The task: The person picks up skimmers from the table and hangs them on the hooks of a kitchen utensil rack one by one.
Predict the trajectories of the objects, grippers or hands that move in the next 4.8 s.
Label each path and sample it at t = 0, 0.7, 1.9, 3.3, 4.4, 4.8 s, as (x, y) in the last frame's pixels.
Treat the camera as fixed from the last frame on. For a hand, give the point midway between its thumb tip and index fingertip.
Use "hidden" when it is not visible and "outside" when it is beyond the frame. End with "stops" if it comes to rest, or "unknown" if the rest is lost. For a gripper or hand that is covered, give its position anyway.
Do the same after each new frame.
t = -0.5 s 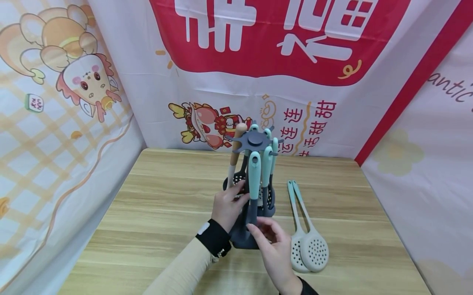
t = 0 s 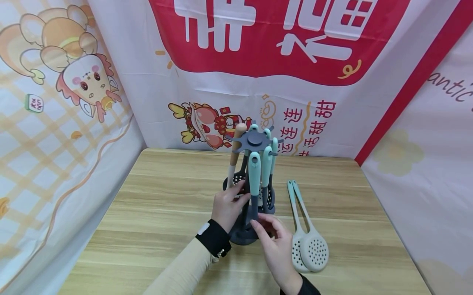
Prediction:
right hand: (251, 216) (253, 214) (266, 209) (299, 211) (303, 215) (303, 216)

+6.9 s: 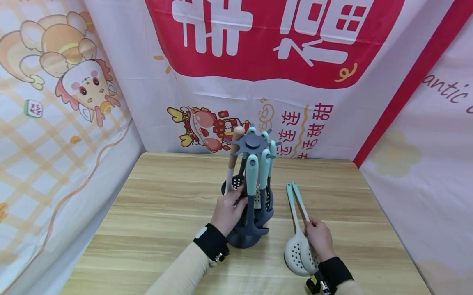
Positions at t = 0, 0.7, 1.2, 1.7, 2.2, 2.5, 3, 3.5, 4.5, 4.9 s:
white skimmer with mint handle: (307, 220) (308, 217) (309, 214) (311, 205) (310, 198) (308, 194) (306, 191) (299, 194) (281, 207) (277, 210)
left hand: (244, 191) (245, 190) (247, 190) (248, 190) (248, 190) (250, 190) (251, 190) (251, 189) stops
right hand: (304, 222) (305, 218) (306, 215) (308, 206) (306, 200) (305, 199) (301, 200) (293, 209) (280, 223) (277, 227)

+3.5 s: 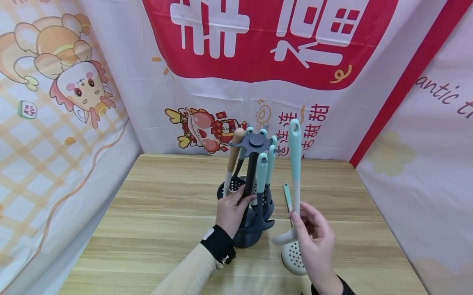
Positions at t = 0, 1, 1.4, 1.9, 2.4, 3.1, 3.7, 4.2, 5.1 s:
white skimmer with mint handle: (296, 193) (279, 206) (274, 209) (272, 211) (272, 211) (272, 211) (272, 211) (270, 208) (259, 201)
right hand: (290, 208) (277, 222) (275, 226) (272, 228) (272, 227) (272, 228) (272, 227) (268, 225) (252, 219)

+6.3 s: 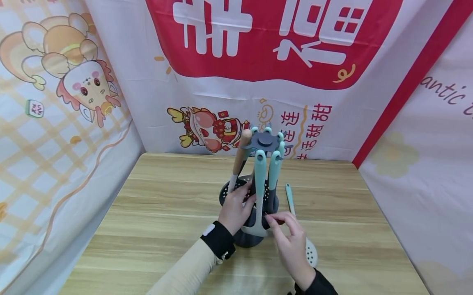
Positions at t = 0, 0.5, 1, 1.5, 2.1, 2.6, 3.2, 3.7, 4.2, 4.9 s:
white skimmer with mint handle: (293, 213) (293, 213) (293, 213) (295, 221) (296, 223) (295, 222) (295, 221) (296, 221) (299, 219) (302, 214)
right hand: (265, 216) (284, 206) (289, 208) (291, 212) (293, 216) (294, 218) (293, 217) (292, 221) (295, 219) (298, 214)

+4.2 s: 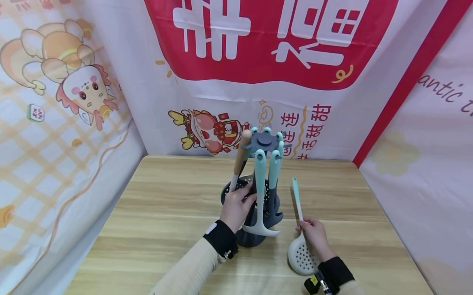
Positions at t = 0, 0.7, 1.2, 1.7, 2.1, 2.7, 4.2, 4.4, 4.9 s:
white skimmer with mint handle: (301, 218) (303, 212) (302, 204) (301, 201) (299, 198) (295, 196) (269, 203) stops
right hand: (297, 219) (300, 214) (297, 209) (296, 207) (293, 207) (288, 210) (268, 222) stops

